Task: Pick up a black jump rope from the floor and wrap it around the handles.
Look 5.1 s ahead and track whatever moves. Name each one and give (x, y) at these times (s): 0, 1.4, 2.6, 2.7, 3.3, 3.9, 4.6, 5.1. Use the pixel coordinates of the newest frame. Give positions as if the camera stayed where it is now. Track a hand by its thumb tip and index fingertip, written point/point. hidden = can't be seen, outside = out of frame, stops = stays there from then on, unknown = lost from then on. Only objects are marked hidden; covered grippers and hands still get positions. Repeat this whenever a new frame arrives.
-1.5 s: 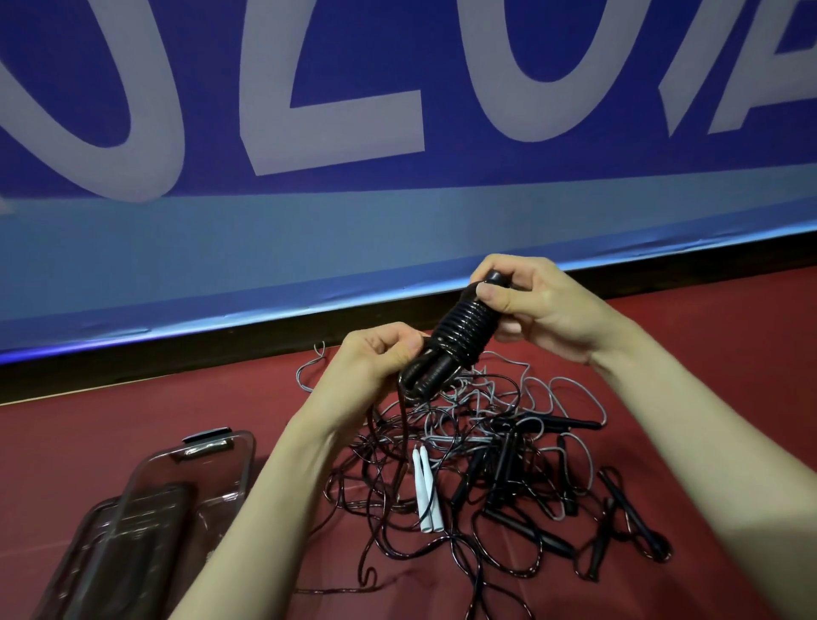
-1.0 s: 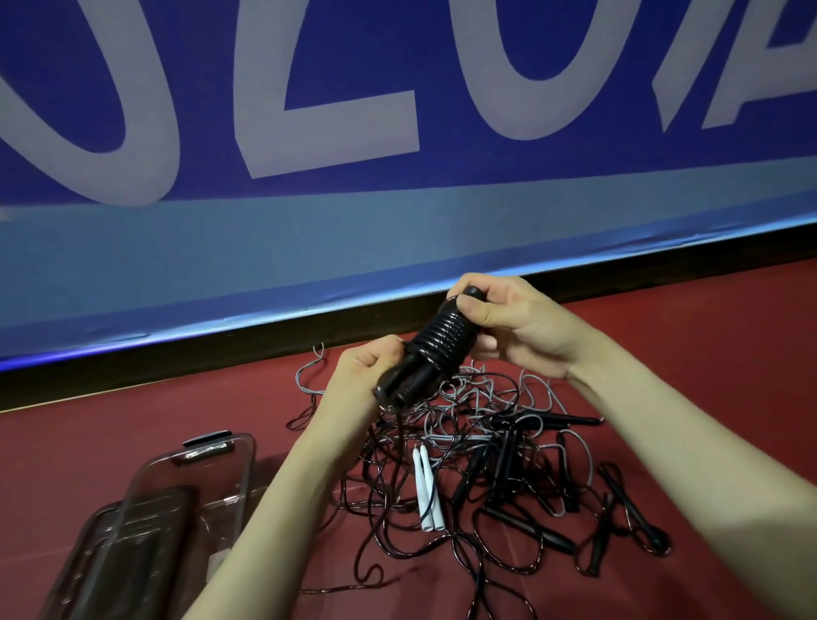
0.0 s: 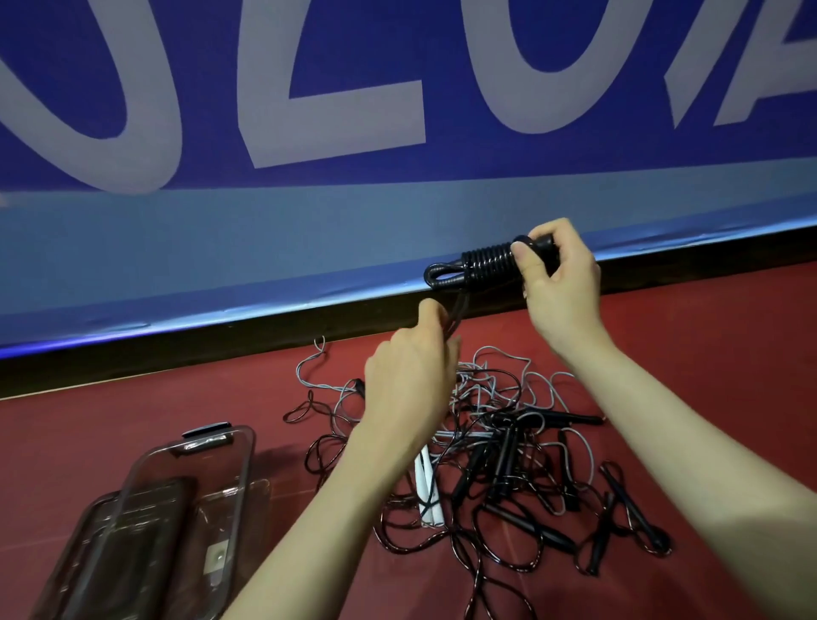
black jump rope: (490, 263) (447, 302) (435, 293) (435, 291) (446, 296) (468, 314) (466, 368) (465, 340)
left hand: (460, 323)/(441, 313) (412, 323)/(415, 313) (426, 266)/(455, 290) (428, 264)/(459, 290) (427, 268)/(420, 329) (449, 333)/(428, 342) (450, 396)/(428, 386) (418, 323)/(433, 374)
right hand: (515, 240)/(527, 245) (469, 264)/(478, 273) (485, 245)/(462, 284) (482, 247)/(464, 286) (490, 252)/(489, 296) (487, 258)/(508, 293) (453, 313)/(495, 336) (466, 287)/(475, 322)

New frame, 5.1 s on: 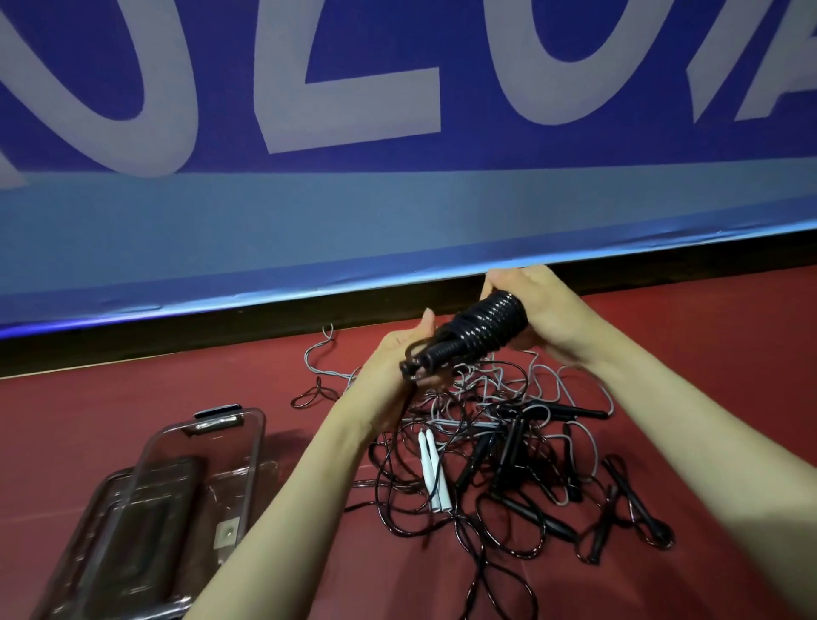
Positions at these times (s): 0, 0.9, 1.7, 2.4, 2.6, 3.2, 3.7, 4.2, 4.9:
black jump rope: (480, 329) (521, 298) (492, 325) (508, 290) (515, 283) (503, 302) (493, 329) (485, 342) (497, 349)
left hand: (434, 310)/(447, 360) (505, 346)/(482, 371) (445, 296)/(438, 331) (457, 315)/(478, 336) (463, 322)/(476, 338) (469, 322)/(449, 328) (468, 339)/(430, 333) (464, 341)/(440, 345) (469, 355)/(455, 355)
right hand: (481, 276)/(490, 311) (564, 254)/(568, 296) (504, 277)/(507, 314) (537, 257)/(555, 278) (556, 263)/(573, 283) (544, 253)/(556, 294) (509, 279)/(535, 311) (495, 295)/(525, 322) (494, 290)/(515, 327)

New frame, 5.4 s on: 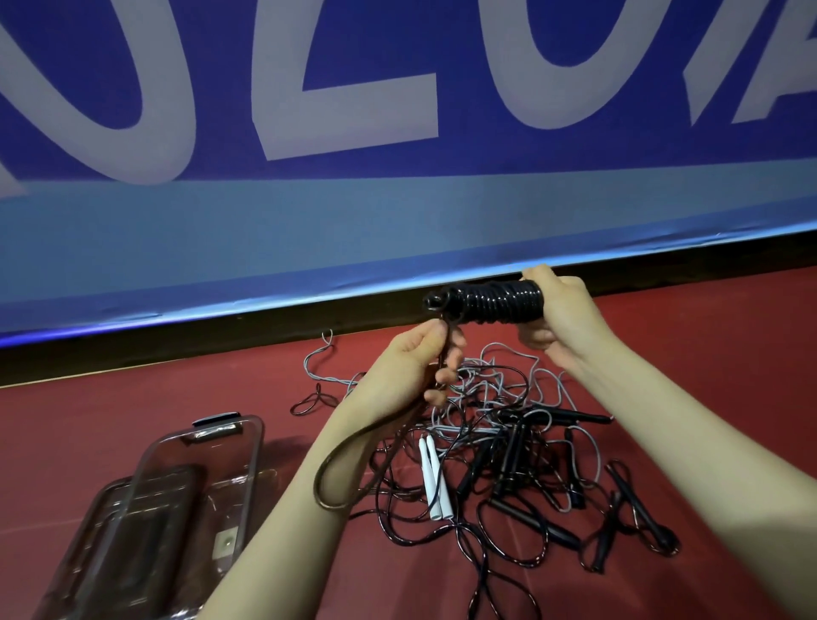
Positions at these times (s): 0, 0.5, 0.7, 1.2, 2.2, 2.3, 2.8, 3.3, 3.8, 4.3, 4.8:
black jump rope: (500, 302) (524, 299) (508, 338) (489, 363) (466, 327) (466, 325) (475, 330) (474, 308) (469, 314) (444, 348) (449, 359)
left hand: (447, 323)/(459, 342) (498, 370)/(478, 375) (503, 377)/(486, 378) (456, 349)/(436, 372) (432, 350)/(432, 332) (417, 341)/(429, 334) (447, 336)/(454, 324) (430, 310)/(430, 368) (430, 293)/(446, 329) (412, 319)/(413, 358) (423, 343)/(405, 380)
right hand: (521, 278)/(536, 294) (564, 292)/(571, 305) (544, 296)/(551, 335) (491, 321)/(502, 355) (507, 291)/(514, 329) (506, 296)/(514, 327) (498, 335)/(510, 338) (518, 285)/(525, 320) (517, 274)/(509, 294) (444, 384)/(411, 302) (464, 385)/(418, 309)

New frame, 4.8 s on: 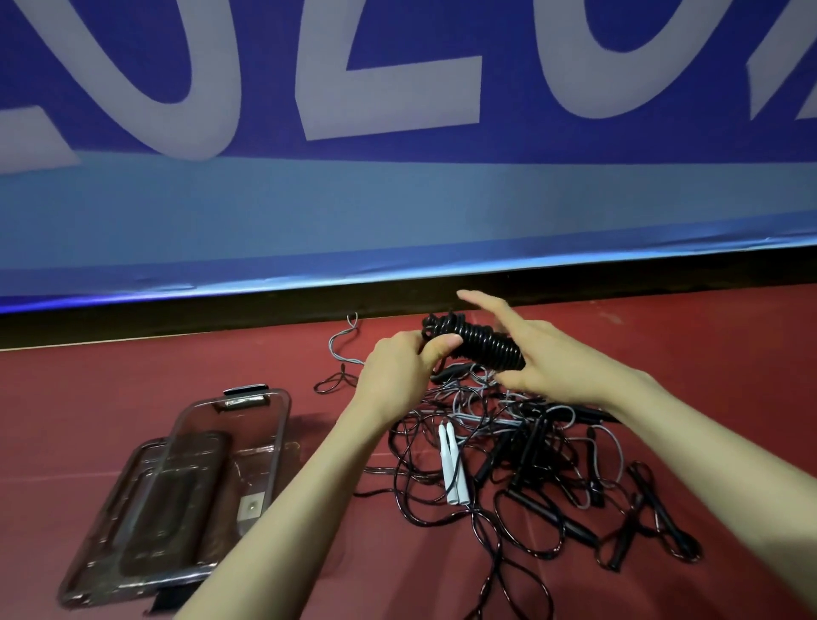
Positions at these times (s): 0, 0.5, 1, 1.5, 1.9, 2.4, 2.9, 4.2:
black jump rope: (483, 344) (480, 338) (497, 312) (481, 319) (483, 318) (482, 336) (477, 342) (471, 328)
left hand: (458, 327)/(435, 362) (462, 313)/(439, 362) (464, 331)/(460, 336) (420, 308)/(415, 301) (432, 317)/(431, 314) (427, 330)/(432, 333) (434, 335)/(428, 324) (420, 318)/(423, 293)
right hand: (495, 372)/(456, 292) (487, 356)/(458, 282) (504, 345)/(482, 263) (490, 355)/(465, 270) (491, 357)/(462, 271) (495, 363)/(462, 285) (491, 372)/(456, 290) (476, 368)/(445, 279)

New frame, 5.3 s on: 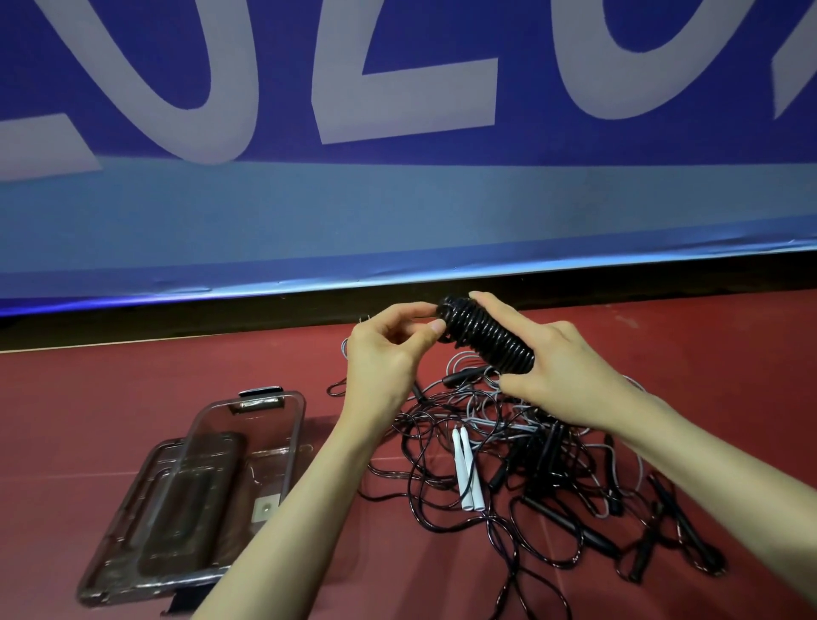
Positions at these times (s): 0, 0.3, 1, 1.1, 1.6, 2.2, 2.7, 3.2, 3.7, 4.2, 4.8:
black jump rope: (492, 337) (486, 346) (473, 351) (474, 350) (483, 359) (468, 370) (404, 334) (288, 414) (246, 457) (275, 451) (268, 454)
left hand: (443, 322)/(441, 308) (435, 328)/(439, 313) (425, 323)/(418, 328) (425, 323)/(419, 327) (426, 324)/(439, 304) (401, 356)/(388, 356) (222, 252)/(247, 263) (188, 390)/(168, 399) (225, 481)/(235, 435) (240, 466)/(247, 443) (250, 436)/(249, 431)
right hand: (499, 377)/(468, 282) (495, 385)/(461, 292) (483, 394)/(447, 297) (482, 395)/(447, 297) (493, 402)/(448, 305) (493, 404)/(425, 323) (438, 392)/(343, 243) (300, 453)/(303, 408) (251, 475)/(247, 442) (289, 450)/(293, 394) (307, 428)/(302, 394)

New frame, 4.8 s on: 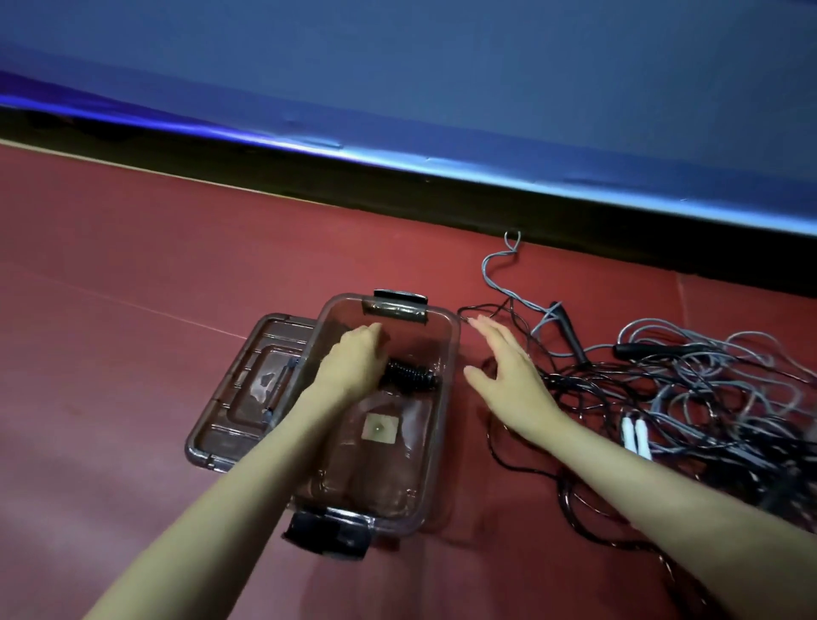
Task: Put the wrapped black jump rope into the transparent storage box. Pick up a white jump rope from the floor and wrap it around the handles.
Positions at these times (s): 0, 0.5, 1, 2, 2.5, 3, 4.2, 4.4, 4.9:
white-handled jump rope: (636, 441) (636, 441) (636, 441) (619, 461) (755, 367) hidden hidden hidden hidden
left hand: (383, 347)/(380, 339) (620, 395)/(602, 397) (694, 488)/(673, 482) (632, 501)/(595, 462) (812, 408)/(766, 420) unknown
right hand: (467, 368)/(466, 320) (800, 437)/(772, 432) outside (806, 501)/(790, 489) outside unknown

